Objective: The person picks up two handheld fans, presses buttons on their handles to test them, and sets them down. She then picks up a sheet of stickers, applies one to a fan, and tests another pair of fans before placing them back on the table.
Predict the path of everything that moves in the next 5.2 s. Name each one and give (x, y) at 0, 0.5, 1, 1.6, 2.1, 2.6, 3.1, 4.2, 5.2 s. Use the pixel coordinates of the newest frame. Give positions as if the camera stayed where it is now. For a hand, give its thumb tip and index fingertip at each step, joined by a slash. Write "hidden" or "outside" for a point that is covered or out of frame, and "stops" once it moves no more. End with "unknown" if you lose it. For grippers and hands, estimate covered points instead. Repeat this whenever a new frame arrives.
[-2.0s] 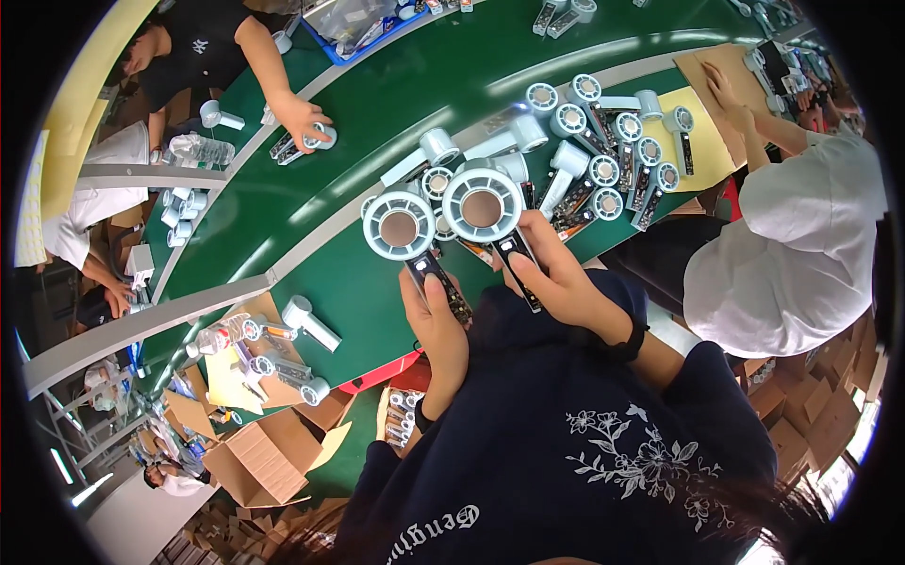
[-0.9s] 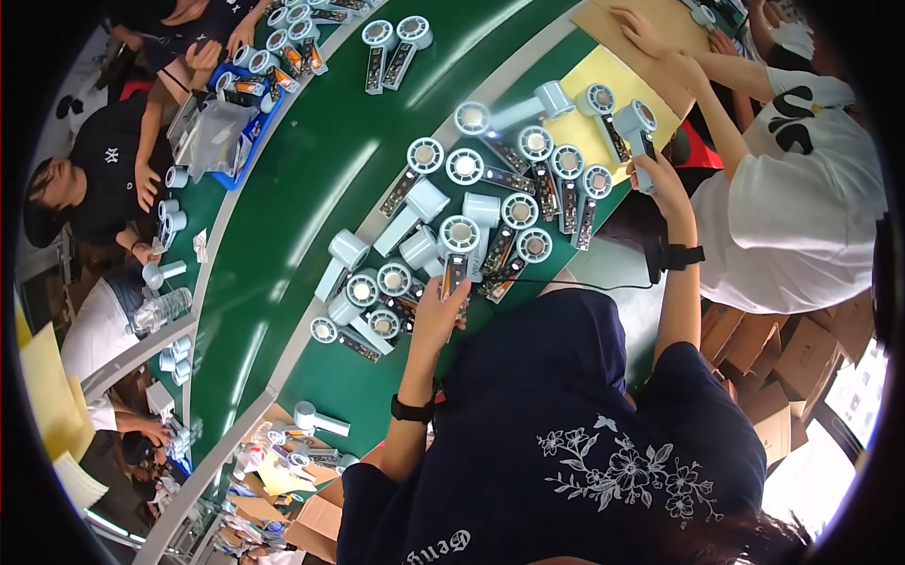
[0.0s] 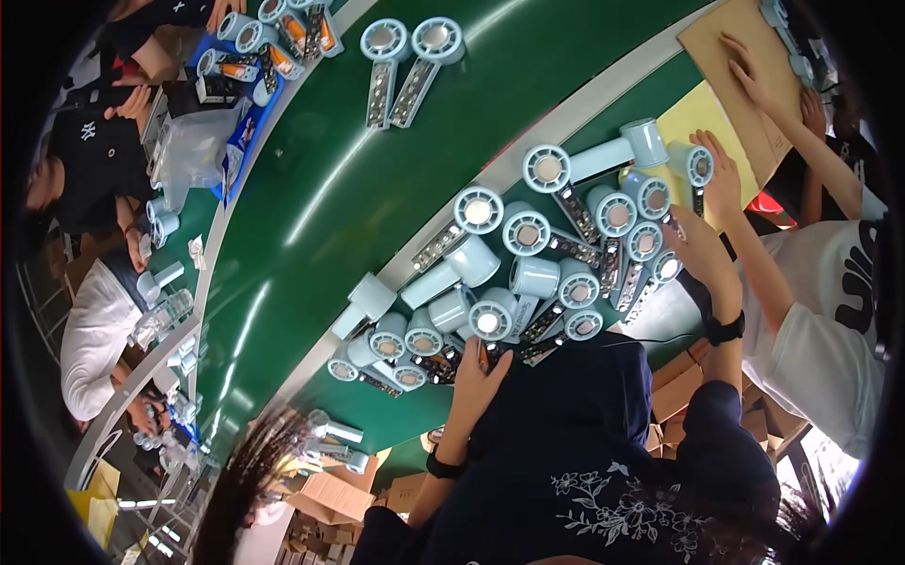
light blue handheld fan: hidden hidden outside (357, 344) (411, 473) (395, 478) (418, 472) (433, 485) (414, 485)
light blue handheld fan: (331, 427) (331, 427) (331, 427) (335, 415) (338, 408) (326, 433) (338, 478) (371, 493) (366, 502)
left hand: (505, 353)/(486, 341) (514, 340)/(498, 329) (450, 401)/(444, 384) (355, 419)/(345, 426) (356, 412)/(341, 421) (351, 431)/(349, 424) (368, 489)/(341, 465) (403, 509)/(368, 473) (399, 518)/(366, 482)
right hand: (666, 229)/(664, 205) outside outside (427, 385)/(406, 353) (438, 495)/(439, 483) (423, 495)/(413, 479) (450, 491)/(432, 476) (461, 508)/(443, 486) (443, 508)/(425, 484)

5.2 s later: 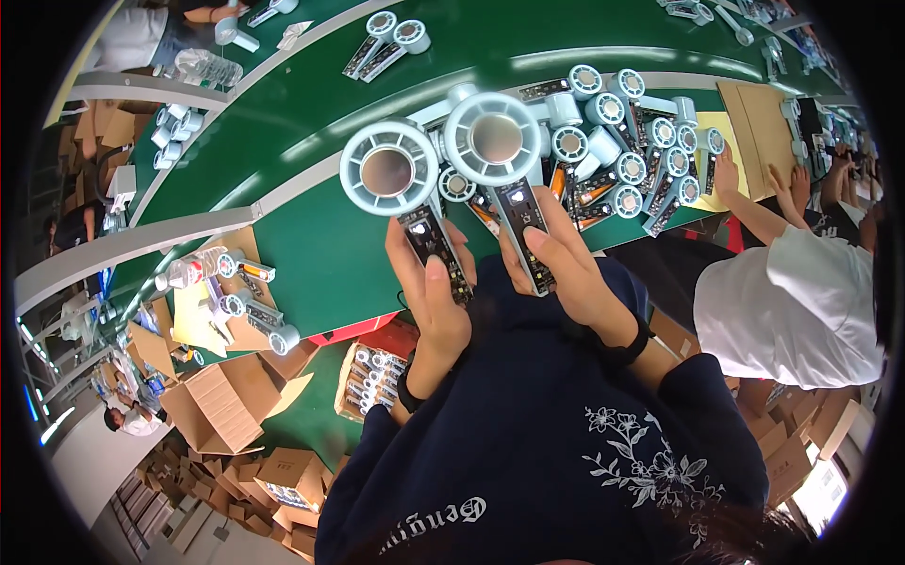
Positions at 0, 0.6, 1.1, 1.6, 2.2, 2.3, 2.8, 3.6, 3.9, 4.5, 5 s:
light blue handheld fan: (509, 179) (505, 179) (468, 177) (507, 169) (507, 178) (506, 174) (487, 179) (676, 195) (698, 209) (672, 182) (702, 187)
light blue handheld fan: (406, 201) (408, 202) (403, 192) (434, 181) (426, 189) (427, 187) (413, 202) (540, 145) (576, 174) (642, 141) (696, 184)
left hand: (435, 253)/(405, 198) (441, 250)/(412, 199) (422, 238)/(416, 201) (451, 231)/(431, 186) (445, 241)/(424, 192) (447, 239)/(426, 190) (419, 231)/(431, 201) (537, 191)/(532, 148) (576, 212)/(573, 174) (640, 172)/(629, 159) (691, 200)/(674, 189)
right hand: (530, 231)/(502, 211) (533, 229)/(509, 211) (509, 223)/(496, 206) (542, 214)/(516, 193) (533, 225)/(510, 206) (535, 222)/(512, 203) (527, 217)/(515, 208) (689, 250)/(677, 219) (715, 254)/(711, 226) (714, 214)/(711, 193) (698, 198)/(694, 199)

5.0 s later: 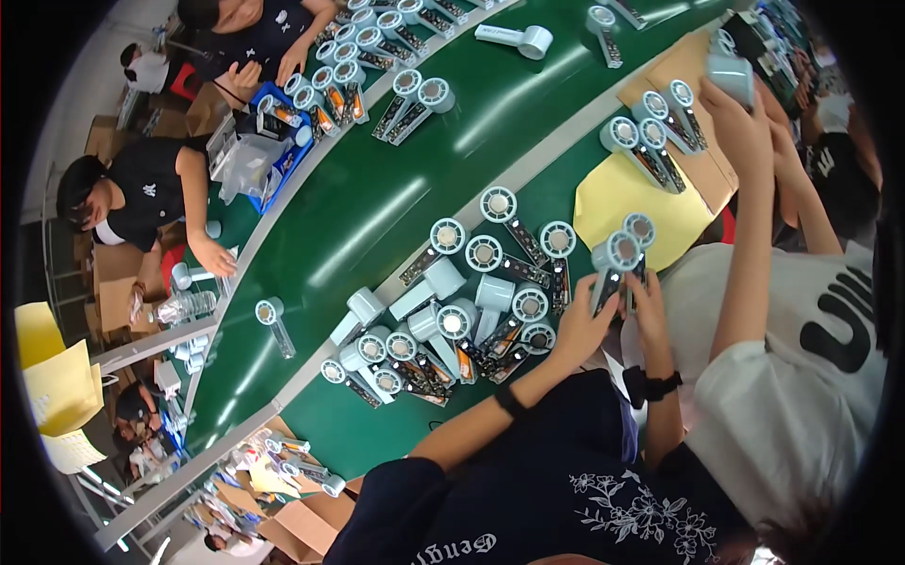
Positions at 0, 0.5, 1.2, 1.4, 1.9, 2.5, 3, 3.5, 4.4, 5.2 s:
light blue handheld fan: (638, 243) (607, 188) stops
light blue handheld fan: (615, 266) (581, 205) stops
light blue handheld fan: (604, 31) (604, 31) (604, 31) (544, 34) (552, 19) (558, 16) (579, 29) outside hidden hidden
light blue handheld fan: (518, 40) (518, 40) (518, 40) (518, 40) (479, 17) (466, 82) (445, 105) outside hidden hidden
left hand: (608, 296)/(593, 282) (520, 270)/(526, 247) (453, 172)/(455, 167) (482, 148)/(479, 136) (444, 86)/(455, 70) (430, 163)/(423, 139) (421, 241)/(431, 219) (420, 397)/(433, 359) (355, 481)/(356, 434) (459, 472)/(464, 406)
right hand: (626, 275)/(625, 273) (658, 171)/(653, 155) (590, 64)/(604, 60) (571, 74)/(586, 73) (554, 85)/(568, 80) (547, 92)/(558, 85) (590, 154)/(554, 143) (585, 338)/(549, 290) (466, 489)/(441, 421) (592, 481)/(588, 415)

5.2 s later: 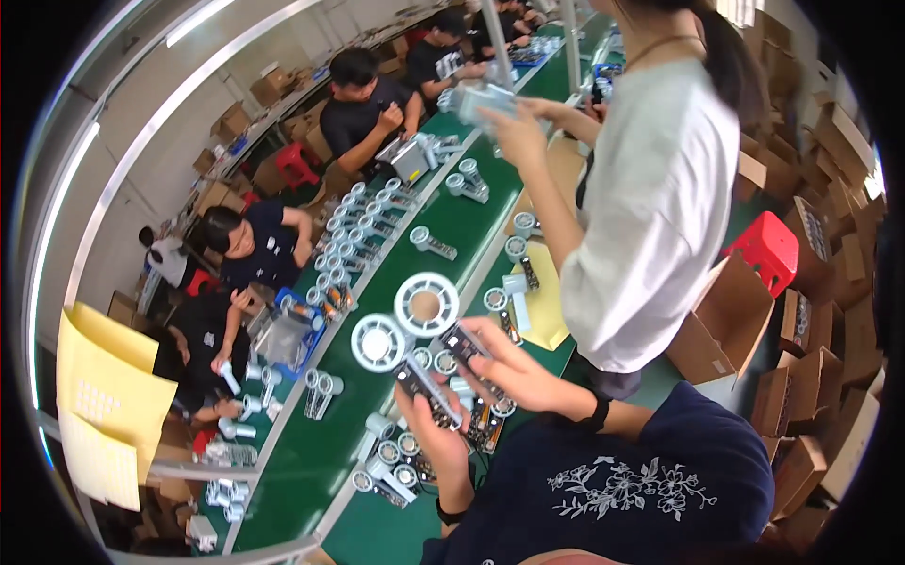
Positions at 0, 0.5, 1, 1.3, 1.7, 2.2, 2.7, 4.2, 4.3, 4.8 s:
light blue handheld fan: (447, 328) (443, 333) (424, 360) (427, 360) (440, 366) (442, 366) (444, 372) (553, 329) (572, 335) (576, 322)
light blue handheld fan: (397, 363) (390, 375) (380, 407) (381, 406) (390, 403) (393, 399) (394, 408) (523, 343) (545, 340) (535, 324)
left hand: (412, 396)/(412, 370) (419, 404)/(404, 380) (415, 427)/(398, 403) (413, 430)/(398, 405) (410, 421)/(397, 400) (412, 414)/(398, 397) (411, 425)/(400, 407) (533, 368)/(516, 357) (551, 365)/(535, 355) (462, 343)/(460, 336)
right hand: (469, 364)/(449, 333) (468, 364)/(443, 337) (458, 386)/(430, 360) (461, 385)/(431, 361) (456, 381)/(436, 367) (456, 381)/(439, 365) (454, 391)/(436, 372) (542, 360)/(542, 355) (556, 351)/(559, 347) (561, 344)/(575, 341)

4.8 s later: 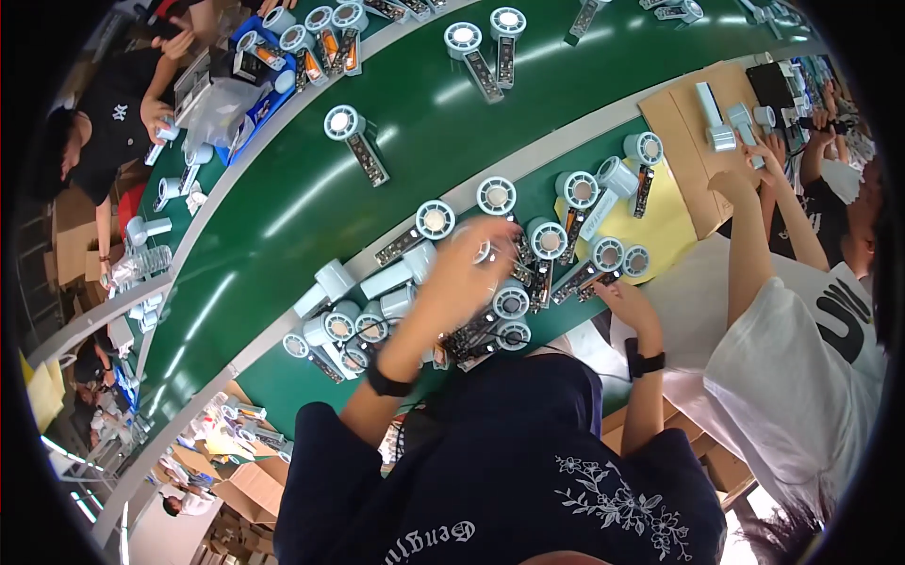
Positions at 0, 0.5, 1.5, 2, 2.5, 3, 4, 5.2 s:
light blue handheld fan: (353, 138) (327, 159) (291, 223) (289, 443) (305, 502) outside outside (463, 549)
light blue handheld fan: (587, 13) (587, 13) (522, 99) (430, 306) (419, 403) (536, 438) (603, 449) (539, 420)
left hand: (510, 253)/(508, 233) (350, 169)/(330, 162) (300, 238)/(316, 230) (335, 428)/(346, 395) (336, 475)/(355, 445) (422, 534)/(432, 496) (539, 550)/(548, 500) (475, 506)/(464, 454)
right hand: (599, 285)/(610, 284) (515, 75)/(530, 70) (555, 161)/(504, 153) (434, 416)/(407, 383) (442, 495)/(417, 444) (531, 522)/(513, 487) (608, 503)/(597, 462) (564, 497)/(538, 436)

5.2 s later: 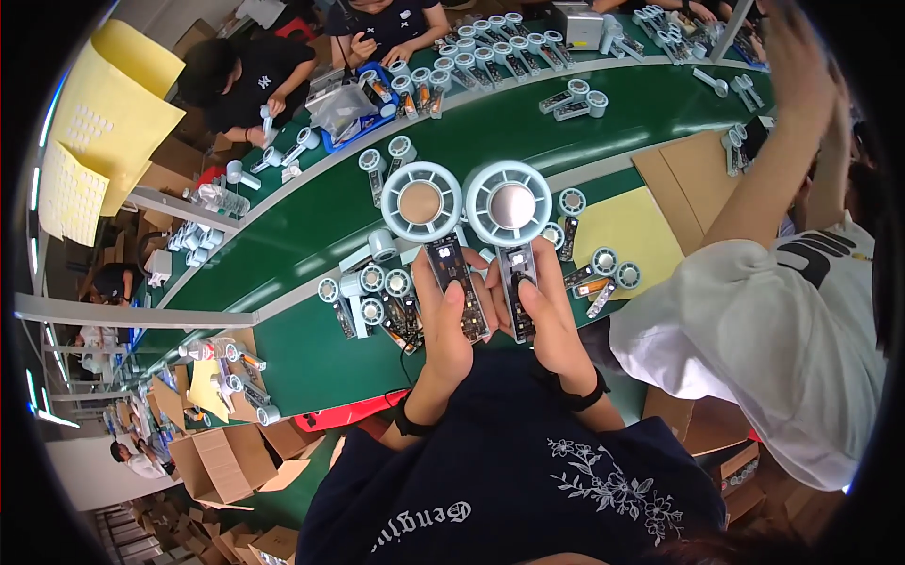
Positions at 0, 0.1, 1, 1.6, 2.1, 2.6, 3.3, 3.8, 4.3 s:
light blue handheld fan: (434, 236) (436, 236) (459, 239) (441, 235) (443, 245) (462, 246) (491, 235) (607, 215) (578, 211)
light blue handheld fan: (512, 237) (515, 239) (541, 256) (523, 247) (526, 261) (540, 254) (550, 234) (635, 216) (615, 213)
left hand: (450, 280)/(455, 243) (459, 280)/(464, 246) (470, 272)/(473, 242) (453, 269)/(452, 237) (455, 282)/(452, 249) (465, 289)/(470, 258) (506, 276)/(496, 243) (595, 248)/(592, 225) (588, 244)/(580, 229)
right hand: (525, 283)/(509, 240) (528, 284)/(514, 238) (541, 286)/(537, 237) (528, 278)/(519, 241) (530, 295)/(520, 263) (541, 300)/(534, 258) (533, 274)/(540, 237) (608, 234)/(616, 229) (592, 235)/(600, 227)

